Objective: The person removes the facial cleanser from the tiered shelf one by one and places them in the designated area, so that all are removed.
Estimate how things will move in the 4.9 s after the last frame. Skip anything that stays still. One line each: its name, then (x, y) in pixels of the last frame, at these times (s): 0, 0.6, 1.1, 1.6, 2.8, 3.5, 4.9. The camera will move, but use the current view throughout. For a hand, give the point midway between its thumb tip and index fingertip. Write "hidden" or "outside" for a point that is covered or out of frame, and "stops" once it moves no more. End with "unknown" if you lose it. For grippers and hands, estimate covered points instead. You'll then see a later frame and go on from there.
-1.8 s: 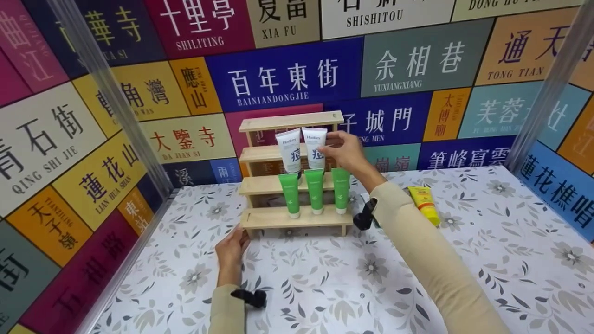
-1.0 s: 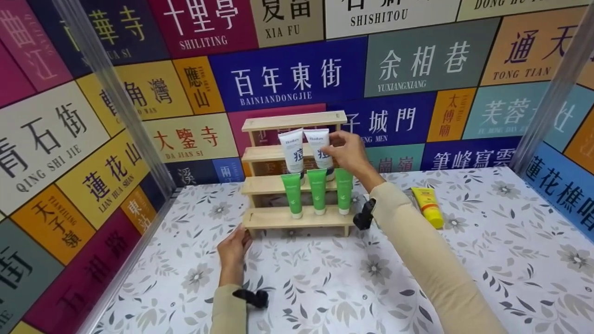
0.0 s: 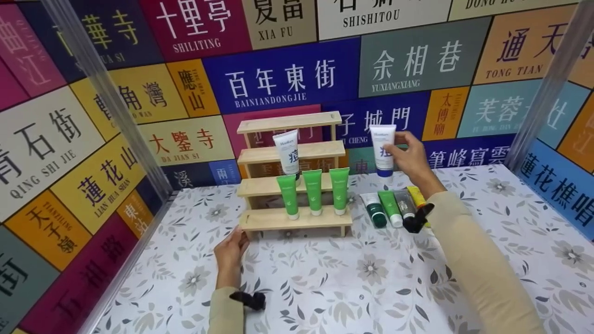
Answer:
white tube with blue band: (383, 149) (423, 169) (446, 184) (444, 203) (447, 208) (444, 205) hidden
right hand: (392, 137) (433, 149) (458, 162) (458, 182) (458, 199) (455, 196) (380, 134)

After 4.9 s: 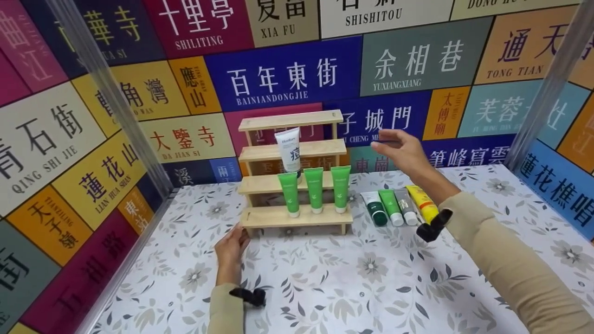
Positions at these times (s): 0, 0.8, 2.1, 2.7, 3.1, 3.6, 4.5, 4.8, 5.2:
white tube with blue band: (290, 152) (290, 152) (289, 152) (290, 152) (295, 133) (326, 106) (366, 153) (374, 181) (387, 203)
right hand: (382, 132) (335, 118) (300, 139) (300, 141) (306, 118) (340, 90) (383, 134) (392, 159) (404, 182)

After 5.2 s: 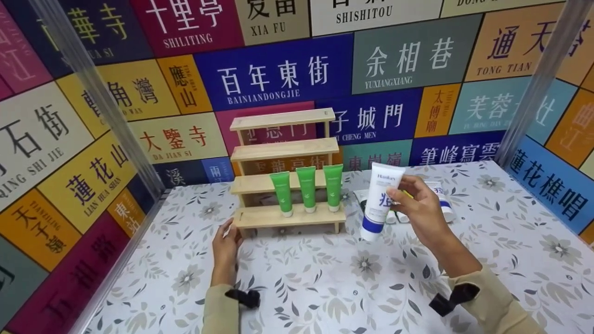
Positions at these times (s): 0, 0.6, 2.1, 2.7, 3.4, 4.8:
white tube with blue band: (380, 201) (383, 218) (381, 249) (379, 250) (378, 250) (376, 246)
right hand: (396, 180) (396, 194) (388, 224) (387, 225) (388, 222) (362, 166)

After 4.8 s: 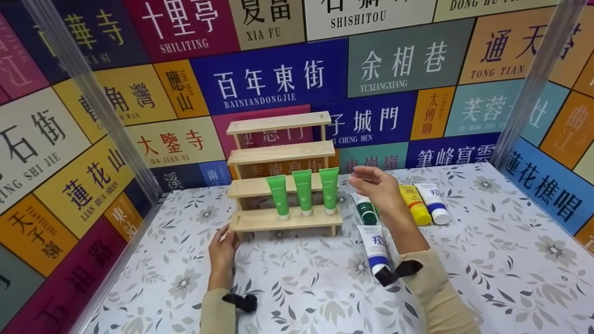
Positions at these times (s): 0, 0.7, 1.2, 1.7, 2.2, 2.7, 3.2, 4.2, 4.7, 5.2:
light green tube: (329, 190) (329, 190) (329, 190) (330, 190) (336, 179) (360, 186) (381, 206) (400, 238) (396, 246) (394, 251)
right hand: (358, 169) (343, 172) (338, 178) (338, 180) (346, 169) (369, 173) (390, 191) (407, 218) (402, 228) (402, 232)

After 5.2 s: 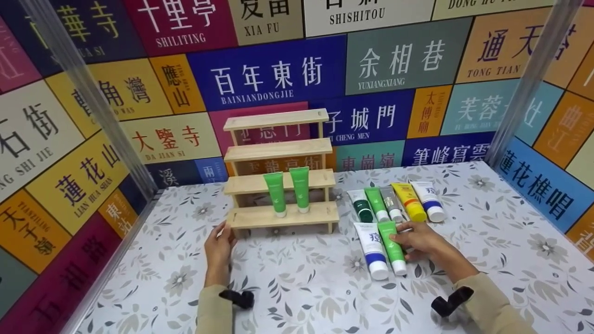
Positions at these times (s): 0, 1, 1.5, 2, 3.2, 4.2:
right hand: (398, 229) (396, 216) (376, 204) (349, 193) (313, 173) (309, 175)

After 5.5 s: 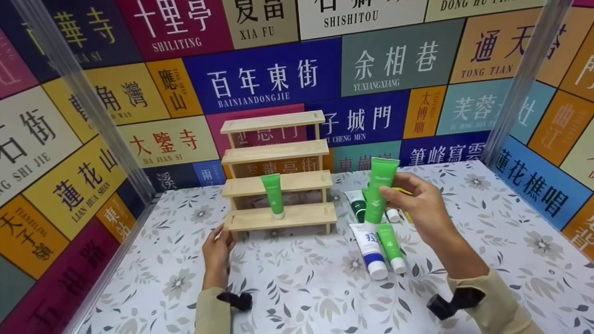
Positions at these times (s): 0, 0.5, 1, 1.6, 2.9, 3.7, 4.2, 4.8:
light green tube: (379, 193) (407, 199) (412, 216) (406, 242) stops
right hand: (387, 178) (417, 183) (420, 200) (412, 224) (412, 228) (406, 207) (367, 194) (322, 180)

